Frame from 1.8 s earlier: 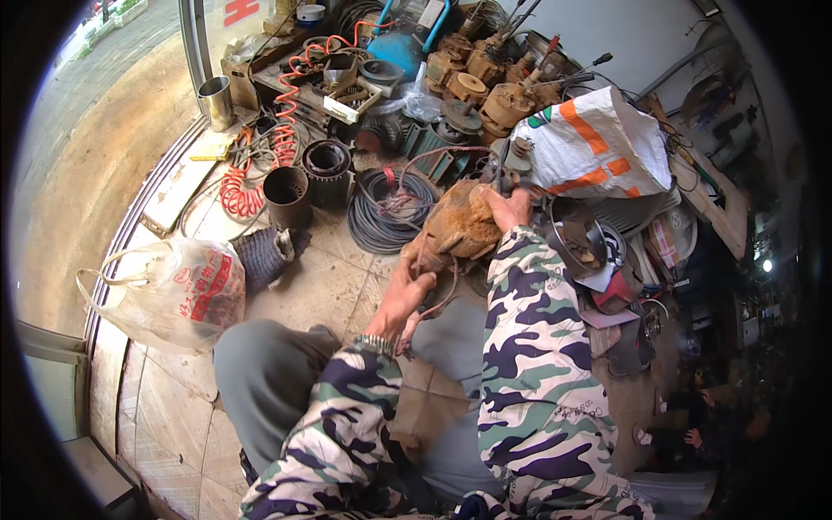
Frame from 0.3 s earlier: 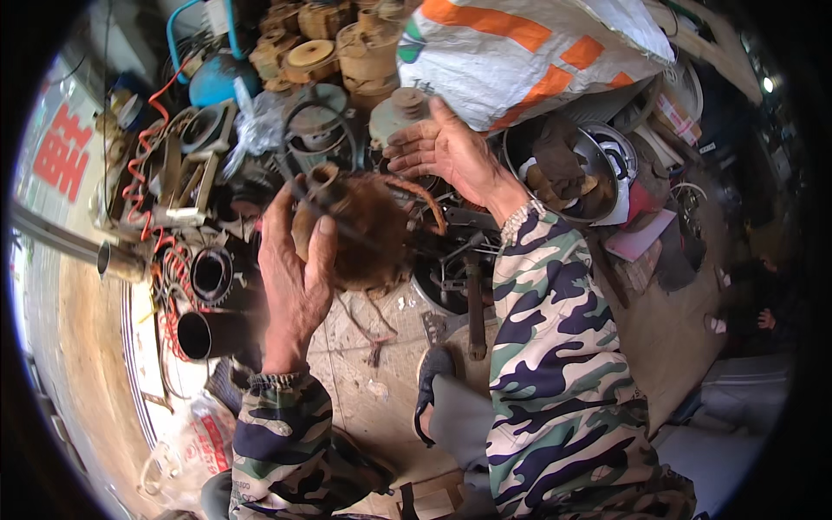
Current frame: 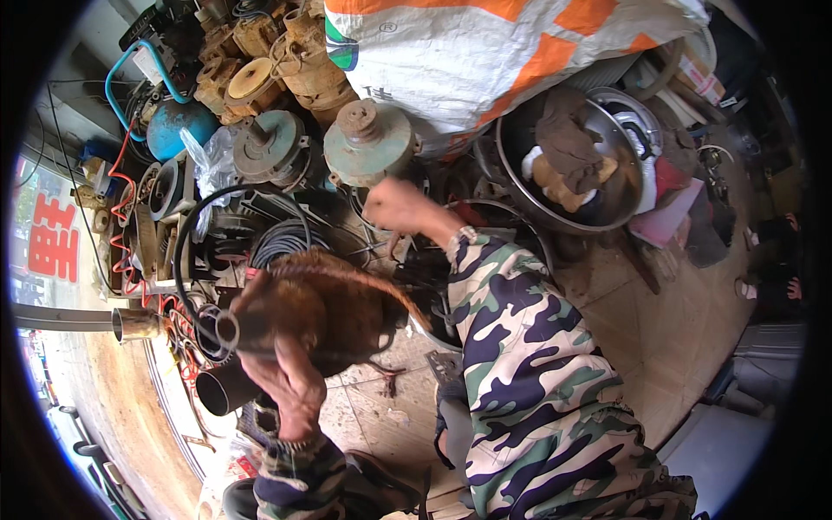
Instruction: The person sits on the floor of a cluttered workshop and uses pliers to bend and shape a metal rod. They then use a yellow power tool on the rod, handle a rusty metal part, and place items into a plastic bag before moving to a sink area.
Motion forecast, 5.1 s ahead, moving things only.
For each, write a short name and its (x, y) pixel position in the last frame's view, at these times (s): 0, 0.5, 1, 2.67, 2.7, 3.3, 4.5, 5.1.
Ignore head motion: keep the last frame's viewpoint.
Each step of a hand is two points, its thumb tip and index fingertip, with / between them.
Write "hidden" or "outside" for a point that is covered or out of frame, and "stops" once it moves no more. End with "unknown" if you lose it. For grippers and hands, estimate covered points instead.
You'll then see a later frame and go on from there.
rusty water pump with cable: (318, 315) (316, 315) (315, 318) (334, 309) stops
translucent plastic bag with red print: (241, 465) (241, 465) (241, 465) (241, 465) (241, 465) (259, 472) (377, 490) (402, 472)
left hand: (283, 328)/(255, 283) (300, 358)/(249, 305) (306, 346)/(256, 297) (245, 495)/(250, 493) (264, 504)/(269, 502) (220, 496)/(212, 492) outside outside
right hand: (367, 217)/(374, 219) (370, 269)/(378, 266) (353, 272)/(355, 261) outside outside outside outside outside/(363, 489)

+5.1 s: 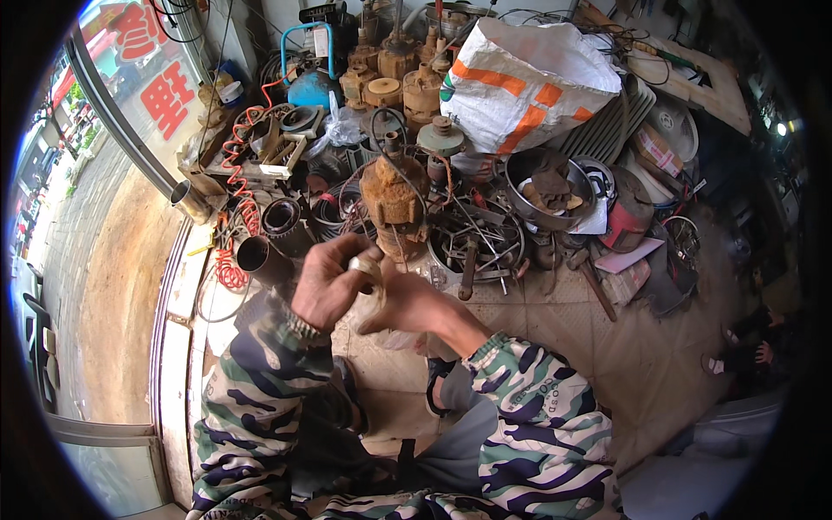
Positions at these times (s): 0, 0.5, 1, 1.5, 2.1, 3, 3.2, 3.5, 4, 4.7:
translucent plastic bag with red print: (387, 316) (352, 346) (369, 326) (354, 329) (300, 310) (364, 382) (377, 374) (335, 351) (326, 348) (348, 316)
left hand: (377, 255)/(378, 261) (358, 320)/(357, 307) (372, 340)/(381, 310) (332, 277)/(366, 312) (243, 184)/(271, 194) (368, 344)/(375, 325) (376, 346)/(380, 325) (377, 336)/(375, 315) (363, 331)/(354, 318) (282, 354)/(257, 337)
right hand: (367, 320)/(372, 278) (356, 316)/(358, 320) (366, 292)/(366, 320) (382, 301)/(378, 294) (309, 278)/(355, 265) (368, 326)/(398, 335) (380, 336)/(399, 336) (382, 328)/(394, 327) (375, 340)/(381, 327) (373, 358)/(382, 350)

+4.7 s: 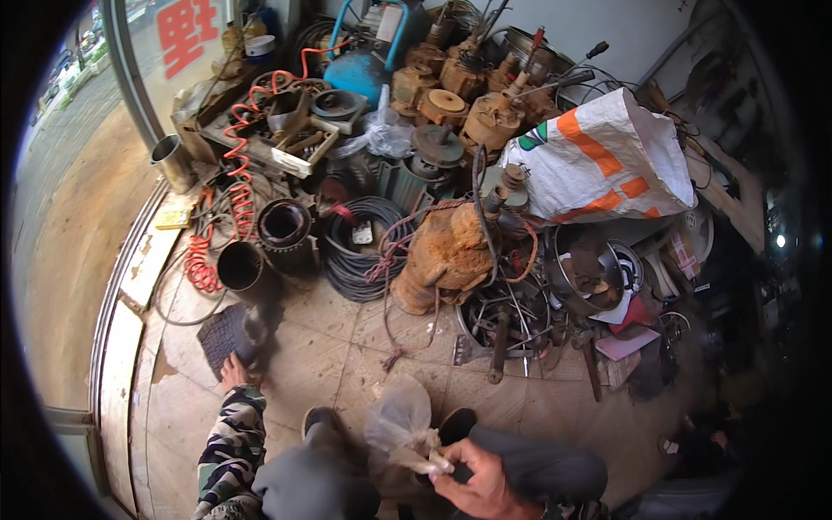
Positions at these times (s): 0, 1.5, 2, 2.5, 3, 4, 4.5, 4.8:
translucent plastic bag with red print: (400, 422) (472, 463) (525, 429) (528, 425) (703, 414) hidden hidden (793, 311)
dark knitted cloth: (234, 338) (457, 312) hidden hidden hidden hidden hidden hidden
left hand: (254, 380)/(228, 354) (393, 478)/(394, 458) (408, 497)/(415, 478) (396, 461)/(390, 446) (697, 461)/(688, 439) unknown
right hand: (428, 474)/(438, 463) (507, 444)/(506, 440) (504, 473)/(509, 465) (510, 481)/(516, 469) (727, 461)/(732, 454) unknown

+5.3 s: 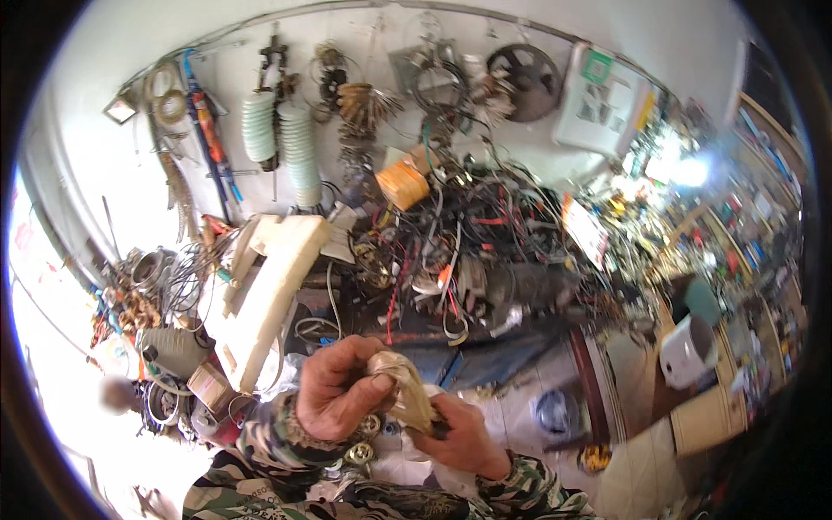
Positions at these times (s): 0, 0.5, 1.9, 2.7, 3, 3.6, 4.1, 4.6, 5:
translucent plastic bag with red print: (416, 422) (368, 303) (293, 95) (293, 138) (294, 142) (298, 154) (295, 145) stops
left hand: (381, 380)/(388, 368) (231, 159)/(204, 122) (240, 5)/(244, 6) (274, 54)/(273, 57) (270, 56)/(266, 60) (265, 59)/(254, 64) (282, 90)/(266, 76) (359, 448)/(343, 459) (365, 505)/(353, 507)
right hand: (406, 434)/(418, 414) (384, 298)/(379, 272) (378, 259)/(380, 243) (379, 260)/(381, 243) (379, 261)/(380, 245) (375, 260)/(377, 246) (376, 261)/(376, 245) (386, 247)/(384, 232) (377, 239)/(379, 222)

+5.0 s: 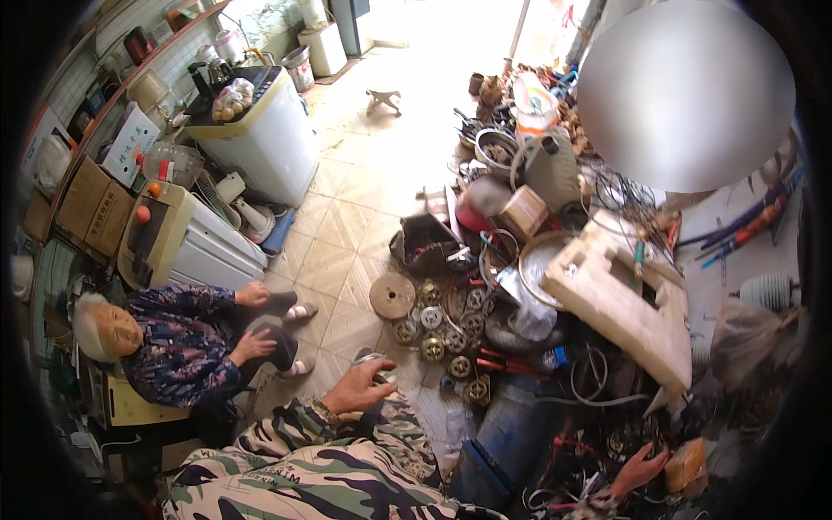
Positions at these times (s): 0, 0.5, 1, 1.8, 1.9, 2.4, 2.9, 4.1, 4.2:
small wooden stool: (383, 101) (383, 101) (383, 101) (383, 101) (383, 101) (382, 96) (390, 100) (613, 145) (595, 146)
left hand: (394, 387)/(391, 366) (281, 214)/(282, 205) (310, 131)/(312, 131) (348, 64)/(350, 69) (348, 72)/(350, 76) (349, 85)/(351, 93) (340, 96)/(341, 106) (376, 82)/(372, 87) (373, 83)/(368, 88)
right hand: (650, 445)/(664, 447) (433, 382)/(443, 380) (420, 246)/(424, 253) (404, 113)/(408, 119) (404, 102)/(408, 108) (389, 101)/(396, 108) (386, 98)/(381, 101) (606, 153)/(598, 158) (603, 158)/(597, 162)

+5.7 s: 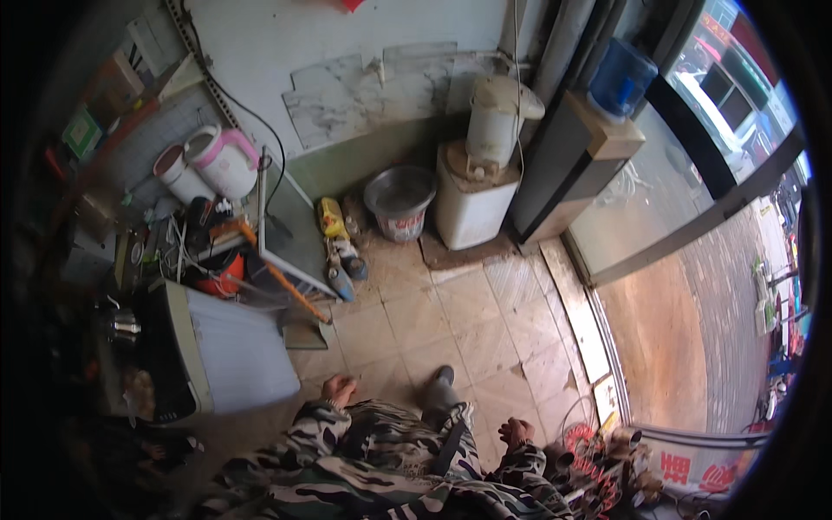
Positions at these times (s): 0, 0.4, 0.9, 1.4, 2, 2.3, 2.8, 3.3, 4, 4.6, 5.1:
left hand: (350, 388)/(350, 386) (356, 329)/(356, 330) (375, 284)/(378, 288) (338, 255)/(337, 257) (359, 254)/(359, 254) (363, 241)/(364, 243) (389, 225)/(389, 228) (397, 239)/(397, 241) (393, 249)/(394, 251) stops
right hand: (506, 427)/(503, 430) (453, 169)/(452, 174) (388, 61)/(399, 53) (384, 75)/(389, 70) (397, 83)/(389, 72) (389, 79)/(381, 69) stops

